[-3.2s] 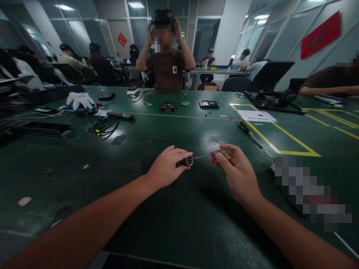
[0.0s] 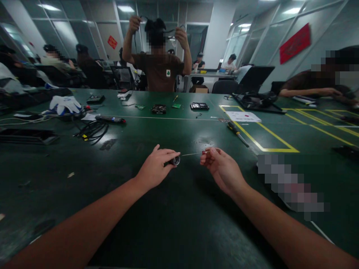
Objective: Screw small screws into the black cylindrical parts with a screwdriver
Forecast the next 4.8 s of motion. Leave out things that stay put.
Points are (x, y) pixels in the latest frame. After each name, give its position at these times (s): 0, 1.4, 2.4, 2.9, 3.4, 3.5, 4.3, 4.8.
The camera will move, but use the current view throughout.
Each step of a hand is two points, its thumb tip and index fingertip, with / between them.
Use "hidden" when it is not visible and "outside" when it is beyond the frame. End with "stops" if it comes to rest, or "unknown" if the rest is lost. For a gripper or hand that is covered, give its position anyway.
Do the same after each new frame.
right hand: (209, 146)/(206, 150) (205, 151)/(201, 152) (205, 151)/(202, 152) (204, 149)/(202, 153) (205, 150)/(202, 152) (204, 151)/(201, 152) (201, 153)/(199, 154) (205, 149)/(203, 152)

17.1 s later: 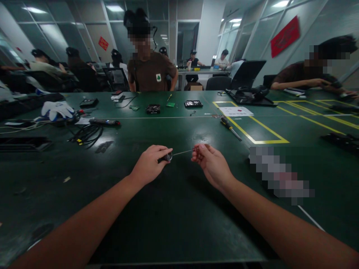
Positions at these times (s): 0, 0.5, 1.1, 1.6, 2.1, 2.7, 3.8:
small red-handled screwdriver: (194, 150) (191, 152) (193, 152) (191, 154) (189, 155) (193, 153) (206, 142)
left hand: (166, 159)/(174, 150) (166, 160)/(175, 152) (165, 160)/(174, 152) (165, 161)/(173, 152) (167, 162)/(174, 154) (165, 161)/(172, 152) (187, 164)/(185, 159)
right hand: (199, 143)/(196, 148) (194, 148)/(190, 149) (195, 147)/(193, 150) (192, 150)/(189, 152) (190, 153)/(187, 153) (195, 149)/(193, 150) (210, 137)/(207, 140)

